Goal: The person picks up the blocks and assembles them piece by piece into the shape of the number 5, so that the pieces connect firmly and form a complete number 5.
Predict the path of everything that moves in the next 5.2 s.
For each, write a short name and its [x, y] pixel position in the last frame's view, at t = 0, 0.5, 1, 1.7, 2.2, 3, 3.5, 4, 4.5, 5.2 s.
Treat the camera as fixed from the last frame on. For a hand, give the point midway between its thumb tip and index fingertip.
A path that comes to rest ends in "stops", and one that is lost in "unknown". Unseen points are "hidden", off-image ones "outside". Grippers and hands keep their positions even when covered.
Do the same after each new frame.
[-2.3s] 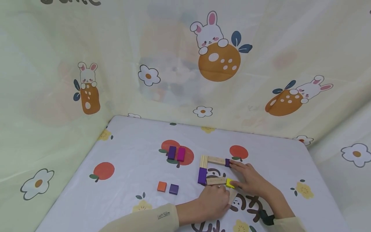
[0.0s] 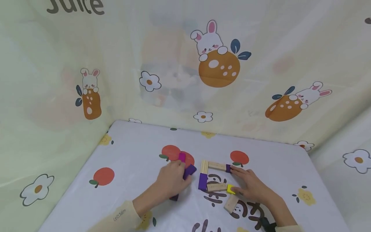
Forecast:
long purple block: [190, 171] [211, 212] [222, 217] stops
magenta block: [182, 158] [182, 158] [182, 158] [182, 158] [182, 158] [182, 158] [184, 157] [184, 157] [182, 155] [202, 195]
left hand: [192, 173] [213, 210] [224, 216] [226, 217] [229, 218] [229, 214] [190, 160] [189, 160] [187, 157] [208, 193]

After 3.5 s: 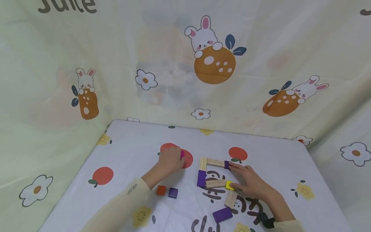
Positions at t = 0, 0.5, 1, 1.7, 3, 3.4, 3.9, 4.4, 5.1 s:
magenta block: [182, 155] [182, 154] [181, 152] [200, 192] [205, 218] stops
small purple square block: [173, 193] [173, 193] [173, 193] [173, 193] [173, 193] [173, 193] [173, 193] [173, 193] [188, 207]
left hand: [188, 158] [187, 158] [185, 154] [206, 190] [207, 215] [207, 217] [204, 200] [182, 192] [196, 207]

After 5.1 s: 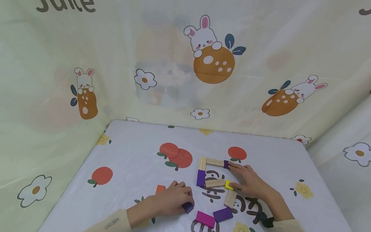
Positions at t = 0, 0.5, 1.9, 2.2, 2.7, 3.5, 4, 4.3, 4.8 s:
small orange square block: [161, 189] [161, 189] [161, 190] [164, 188] [176, 193] [180, 196] [184, 197] stops
left hand: [196, 206] [199, 208] [169, 189] [172, 187] [184, 192] [184, 194] [189, 194] stops

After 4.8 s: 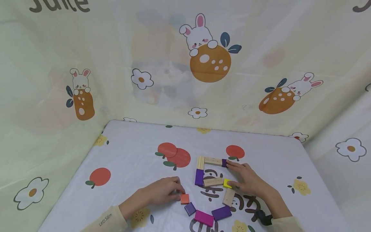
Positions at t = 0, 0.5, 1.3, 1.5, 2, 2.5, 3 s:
left hand: [189, 194] [189, 193] [190, 172] [190, 173] [190, 172] [202, 155] unknown
right hand: [231, 172] [231, 172] [231, 172] [231, 172] [230, 172] [229, 159] [221, 165]

